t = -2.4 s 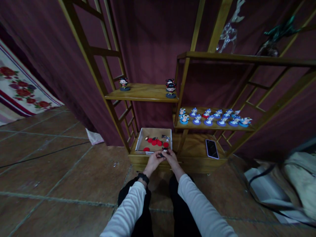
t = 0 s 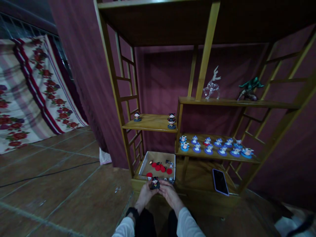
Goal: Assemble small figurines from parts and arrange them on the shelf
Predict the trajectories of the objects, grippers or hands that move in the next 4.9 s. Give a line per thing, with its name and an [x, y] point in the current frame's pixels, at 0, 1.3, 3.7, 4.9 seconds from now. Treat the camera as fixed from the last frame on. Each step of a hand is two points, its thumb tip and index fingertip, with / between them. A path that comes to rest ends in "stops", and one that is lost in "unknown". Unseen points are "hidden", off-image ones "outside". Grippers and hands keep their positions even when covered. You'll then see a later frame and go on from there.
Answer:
black-haired doll figurine on dark base: [155, 183] [158, 190] hidden [130, 120]
left hand: [159, 191]/[158, 183] [163, 199]/[161, 190] unknown
right hand: [161, 186]/[160, 182] [163, 194]/[163, 188] [173, 191]/[170, 186] [142, 120]/[140, 116]

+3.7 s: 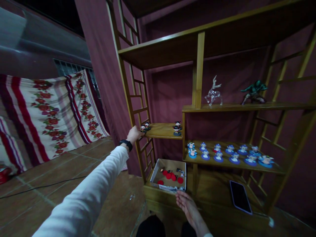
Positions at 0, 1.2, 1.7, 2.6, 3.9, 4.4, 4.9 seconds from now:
right hand: [182, 198]/[179, 193] [151, 128]/[149, 125] [145, 131]/[145, 129] [148, 129]/[146, 125] [181, 202]/[178, 204] [183, 206]/[177, 206] [180, 197]/[176, 199]

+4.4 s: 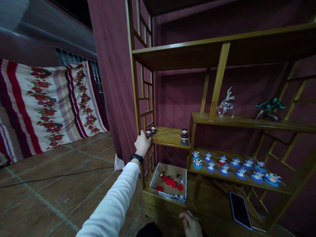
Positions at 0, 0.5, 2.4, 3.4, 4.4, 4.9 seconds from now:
small black-and-white figurine: [181, 197] [181, 197] [181, 197] [181, 197] [181, 197] [179, 189]
left hand: [151, 138]/[143, 132] [150, 138]/[143, 131] [150, 137]/[142, 132] [172, 203]/[175, 196] [165, 169]/[165, 167] [164, 169]/[164, 167]
right hand: [186, 220]/[180, 219] [184, 211]/[179, 212] [152, 134]/[154, 127] [179, 209]/[176, 207] [182, 189]/[180, 190] [177, 186]/[176, 186]

